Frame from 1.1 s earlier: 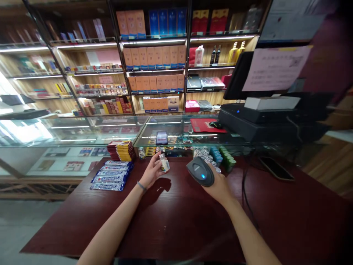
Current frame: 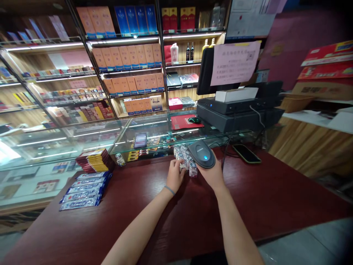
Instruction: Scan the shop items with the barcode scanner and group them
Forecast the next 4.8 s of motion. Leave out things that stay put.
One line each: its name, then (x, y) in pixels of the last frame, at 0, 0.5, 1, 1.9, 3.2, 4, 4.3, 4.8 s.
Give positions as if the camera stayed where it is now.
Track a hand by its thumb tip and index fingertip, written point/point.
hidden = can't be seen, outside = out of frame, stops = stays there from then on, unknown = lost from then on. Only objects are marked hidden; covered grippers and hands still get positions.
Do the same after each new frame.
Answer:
dark gray barcode scanner: (202, 155) (191, 156) (164, 170) (161, 177) hidden (201, 154) (201, 154) (193, 156)
small white gum bottle: (120, 160) (120, 160) (120, 160) (126, 161) (135, 170) (184, 172) (186, 172) (185, 175)
left hand: (184, 169)/(184, 161) (159, 168)/(154, 159) (123, 166)/(115, 161) (125, 160)/(119, 154) (133, 171)/(131, 161) (187, 176)/(184, 169) (189, 176)/(186, 168) (179, 176)/(173, 164)
right hand: (195, 162)/(200, 151) (184, 164)/(188, 153) (161, 178)/(162, 168) (161, 185)/(159, 176) unknown

